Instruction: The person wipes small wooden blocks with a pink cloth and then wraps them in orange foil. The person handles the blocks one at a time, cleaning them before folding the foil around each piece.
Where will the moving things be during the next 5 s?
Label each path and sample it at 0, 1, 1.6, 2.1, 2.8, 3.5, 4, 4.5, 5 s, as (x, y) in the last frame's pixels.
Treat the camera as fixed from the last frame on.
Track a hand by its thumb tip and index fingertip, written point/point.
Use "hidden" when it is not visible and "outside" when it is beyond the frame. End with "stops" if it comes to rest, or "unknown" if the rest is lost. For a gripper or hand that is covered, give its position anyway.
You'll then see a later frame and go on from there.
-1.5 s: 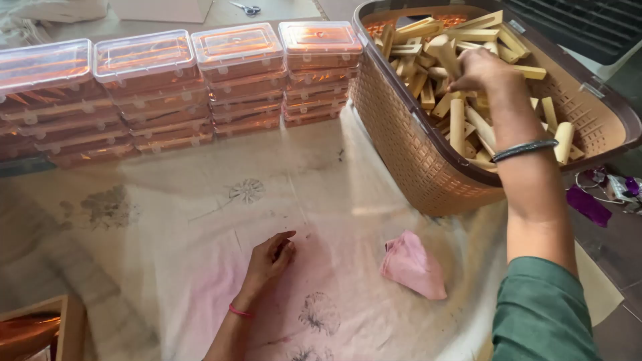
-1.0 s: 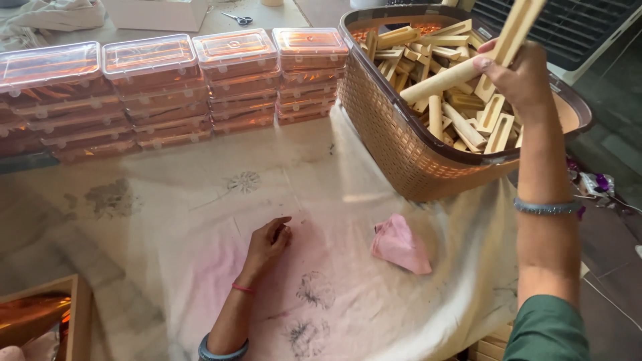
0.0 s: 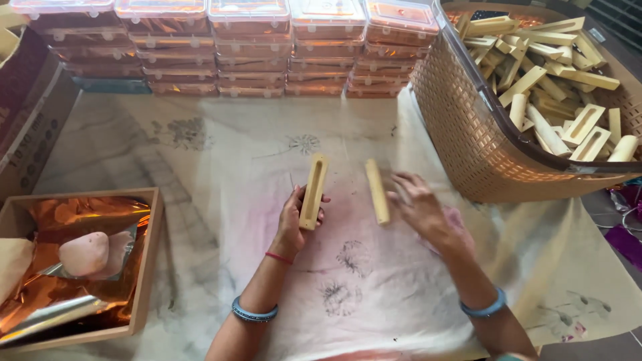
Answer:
pink cloth: (456, 229) (321, 209) (319, 216) (319, 215) (343, 177) (332, 199) (319, 211) (332, 202) (330, 204)
slotted wooden block: (313, 192) (323, 181) (320, 185) (317, 183) (330, 219) (329, 184) (321, 179) (326, 187) (332, 172)
left hand: (296, 186)/(318, 185) (310, 187)/(324, 193) (309, 188)/(321, 199) (308, 187)/(320, 196) (307, 191)/(340, 195) (313, 189)/(328, 183) (318, 199)/(323, 204) (303, 188)/(332, 197) (315, 194)/(331, 190)
right hand: (388, 195)/(393, 178) (324, 226)/(316, 209) (325, 229)/(316, 224) (323, 229)/(313, 224) (341, 193)/(341, 185) (329, 216)/(337, 217) (321, 230)/(314, 216) (327, 220)/(321, 206) (329, 214)/(328, 203)

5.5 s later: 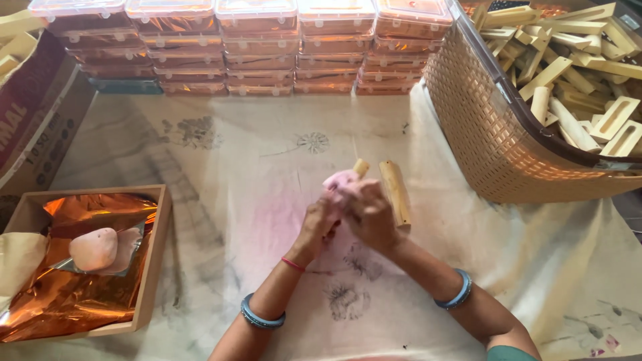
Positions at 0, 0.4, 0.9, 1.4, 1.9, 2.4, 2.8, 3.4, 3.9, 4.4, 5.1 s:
pink cloth: (340, 183) (331, 197) (359, 172) (330, 218) (344, 193) (367, 183) (363, 183) (340, 228) (363, 182) (369, 182) (361, 172)
slotted wooden block: (357, 171) (326, 176) (340, 204) (322, 182) (336, 200) (350, 202) (346, 202) (340, 188) (336, 219) (336, 195) (341, 211)
left hand: (325, 190)/(341, 210) (306, 190)/(331, 191) (344, 200)/(351, 197) (317, 187)/(340, 197) (332, 200)/(330, 180) (340, 198)/(357, 200) (334, 198)/(350, 189) (325, 194)/(334, 180) (338, 199)/(348, 211) (326, 207)/(343, 195) (326, 196)/(346, 221)
right hand: (339, 203)/(340, 191) (328, 214)/(324, 196) (359, 190)/(356, 169) (337, 230)/(328, 223) (345, 211)/(337, 196) (363, 192)/(361, 184) (363, 197)/(357, 191) (349, 232)/(342, 230) (366, 195)/(360, 183) (373, 183)/(370, 182) (361, 180)/(358, 166)

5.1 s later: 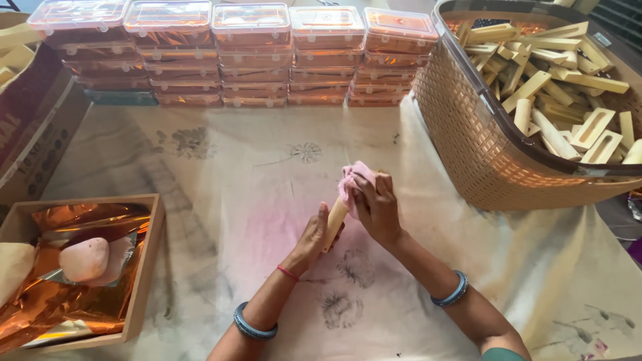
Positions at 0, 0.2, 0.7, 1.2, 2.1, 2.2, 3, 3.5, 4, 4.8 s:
pink cloth: (354, 182) (326, 209) (357, 187) (346, 196) (349, 192) (349, 196) (326, 218) (337, 211) (342, 192) (380, 190)
slotted wooden block: (335, 221) (331, 182) (331, 209) (323, 201) (330, 212) (334, 202) (333, 194) (328, 227) (329, 238) (255, 175)
left hand: (321, 206)/(341, 230) (297, 196)/(333, 206) (323, 203)/(338, 211) (322, 200)/(332, 199) (331, 209)/(341, 200) (334, 211)/(338, 195) (309, 197)/(333, 199) (330, 204)/(341, 200) (328, 204)/(347, 216) (255, 193)/(247, 173)
right hand: (354, 190)/(351, 176) (325, 223)/(318, 210) (352, 192)/(354, 177) (352, 193)/(351, 178) (350, 209)/(341, 188) (343, 213)/(342, 184) (319, 230)/(318, 213) (340, 207)/(345, 181) (336, 212)/(339, 191) (374, 188)/(378, 181)

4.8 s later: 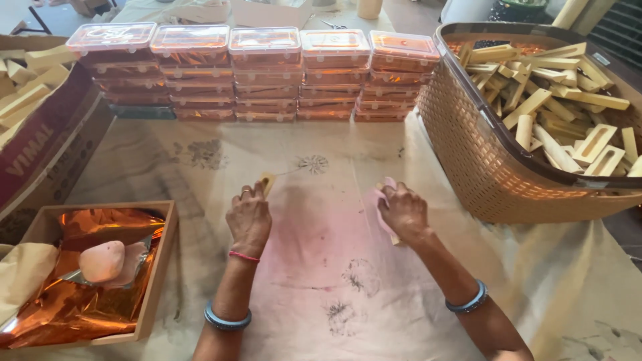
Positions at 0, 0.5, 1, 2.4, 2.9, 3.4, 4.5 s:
pink cloth: (385, 203) (385, 217) (382, 224) (330, 194) (331, 210) (326, 206) (286, 238)
slotted wooden block: (265, 186) (245, 211) stops
slotted wooden block: (393, 231) (367, 203) (356, 225) (295, 216) (299, 215) (292, 208) (281, 194)
left hand: (265, 203)/(258, 184) (349, 224)/(343, 204) (338, 217)/(335, 204) (313, 199)/(322, 190) (319, 204)/(322, 190) (283, 193)/(301, 194) (276, 195)/(296, 198)
right hand: (379, 200)/(384, 193) (384, 222)/(389, 198) (382, 230)/(386, 211) (326, 187)/(336, 175) (325, 196)/(329, 194) (329, 198)/(333, 193) (297, 247)/(287, 225)

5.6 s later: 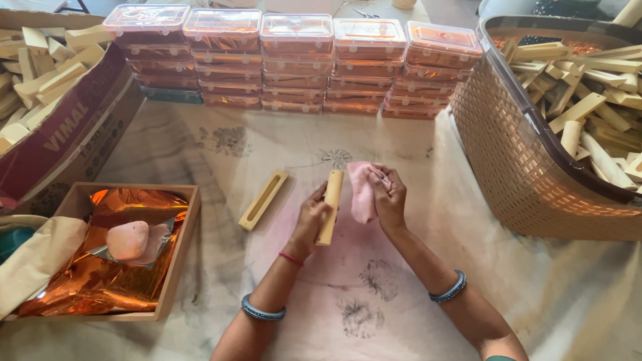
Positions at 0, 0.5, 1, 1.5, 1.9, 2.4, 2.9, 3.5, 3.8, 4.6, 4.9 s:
pink cloth: (363, 191) (340, 204) (356, 192) (342, 214) (359, 204) (342, 230) (321, 212) (336, 192) (325, 215) (364, 183) (333, 209)
slotted wooden block: (329, 207) (337, 219) (341, 209) (350, 176) (350, 188) (345, 179) (339, 181) (341, 190) (317, 180) (347, 214) (333, 179)
left hand: (331, 208)/(330, 182) (346, 202)/(356, 210) (339, 202)/(344, 188) (329, 194)/(342, 188) (340, 204)/(347, 191) (335, 199)/(339, 181) (311, 193)/(332, 184) (325, 197)/(338, 192) (306, 191)/(327, 192) (350, 222)/(360, 203) (324, 196)/(341, 190)
right hand: (371, 175)/(371, 168) (348, 198)/(350, 182) (361, 181)/(365, 172) (342, 201)/(346, 185) (355, 190)/(366, 178) (337, 211)/(345, 203) (323, 222)/(321, 201) (339, 195)/(353, 171) (324, 234)/(318, 205) (372, 175)/(374, 160) (334, 210)/(338, 189)

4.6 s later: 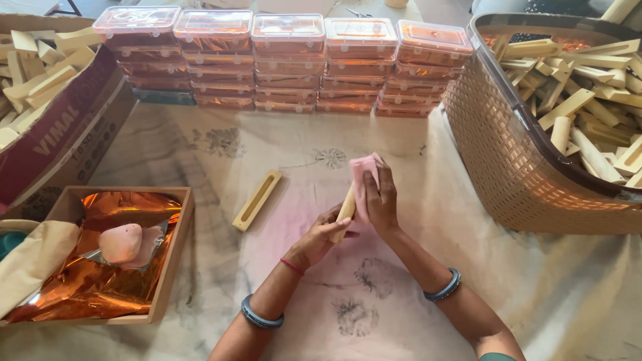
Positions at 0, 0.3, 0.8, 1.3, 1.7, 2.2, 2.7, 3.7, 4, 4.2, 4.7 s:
pink cloth: (362, 180) (331, 207) (336, 235) (435, 229) (441, 226) stops
slotted wooden block: (257, 201) (257, 201) (257, 201) (257, 201) (275, 187) (315, 201) (301, 192) (304, 200) (305, 200) (302, 200) (296, 199)
slotted wooden block: (345, 212) (331, 177) (322, 198) (318, 227) (314, 228) (316, 228) (316, 229) (345, 255) (352, 219) (327, 196) (303, 189)
left hand: (348, 220)/(358, 200) (322, 195)/(339, 188) (327, 194)/(320, 175) (323, 195)/(314, 169) (271, 200)/(264, 188) (314, 207)/(305, 184) (300, 200)/(301, 181) (285, 181)/(292, 180) (272, 179)/(292, 173) (270, 179)/(292, 173) (278, 181)/(289, 167)
right hand: (370, 173)/(372, 157) (332, 208)/(336, 187) (330, 219)/(328, 219) (425, 225)/(424, 197) (343, 223)/(334, 206) (348, 200)/(347, 196) (335, 240)/(325, 220) (365, 272)/(362, 248) (361, 241)/(355, 205) (331, 213)/(335, 181) (305, 206)/(309, 178)

